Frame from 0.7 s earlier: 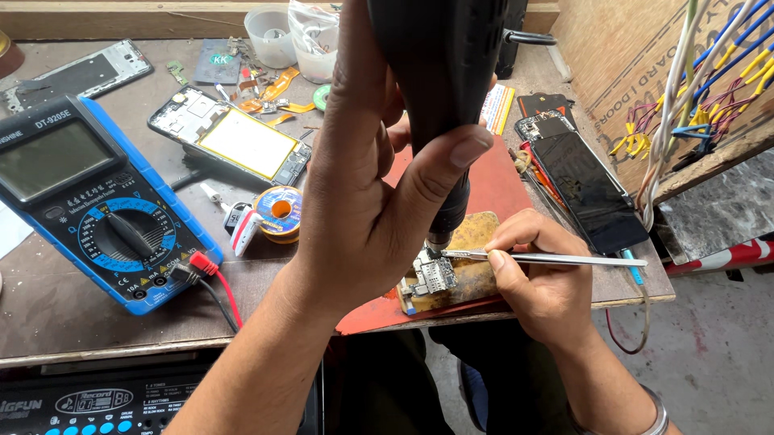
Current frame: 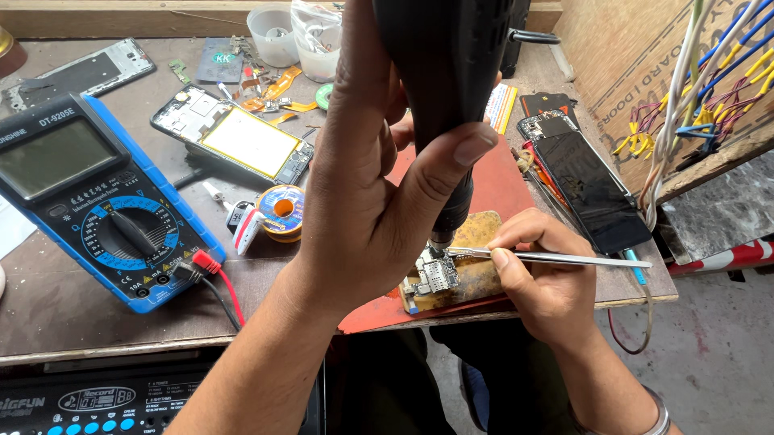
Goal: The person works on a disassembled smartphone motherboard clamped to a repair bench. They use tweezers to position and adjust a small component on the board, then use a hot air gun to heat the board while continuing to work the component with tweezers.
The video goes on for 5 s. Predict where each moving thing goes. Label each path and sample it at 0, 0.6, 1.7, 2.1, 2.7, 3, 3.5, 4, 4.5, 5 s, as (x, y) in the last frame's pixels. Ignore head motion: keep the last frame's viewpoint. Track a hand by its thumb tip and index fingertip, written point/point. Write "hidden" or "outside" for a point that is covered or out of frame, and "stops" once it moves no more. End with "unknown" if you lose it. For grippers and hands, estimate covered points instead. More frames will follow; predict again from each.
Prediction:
left hand: (470, 156)/(361, 27) (473, 149)/(360, 4) (467, 138)/outside (467, 136)/outside (469, 137)/(355, 2) (468, 152)/(358, 18) (469, 134)/(363, 3) (475, 123)/(367, 1) (470, 127)/outside (470, 117)/outside

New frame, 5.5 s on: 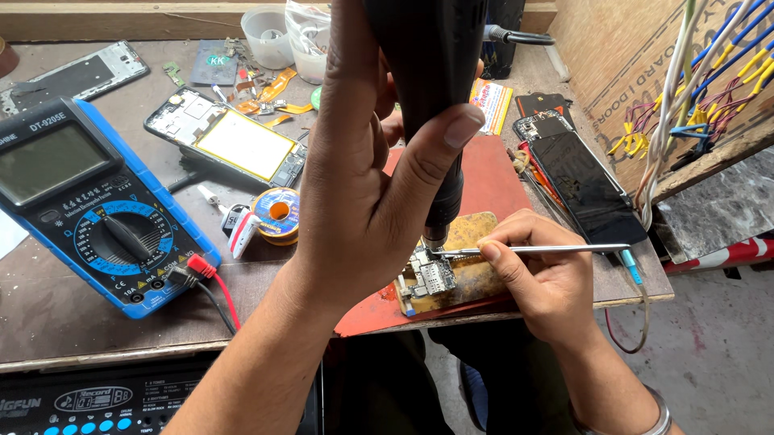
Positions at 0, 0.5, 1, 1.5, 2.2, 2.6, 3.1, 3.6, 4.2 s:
left hand: (463, 118)/outside (464, 128)/(361, 2) (468, 127)/(360, 3) (466, 128)/(355, 7) (466, 138)/(365, 10) (469, 126)/(358, 3) (467, 126)/(360, 2) (463, 130)/(358, 9) (465, 133)/(354, 7)

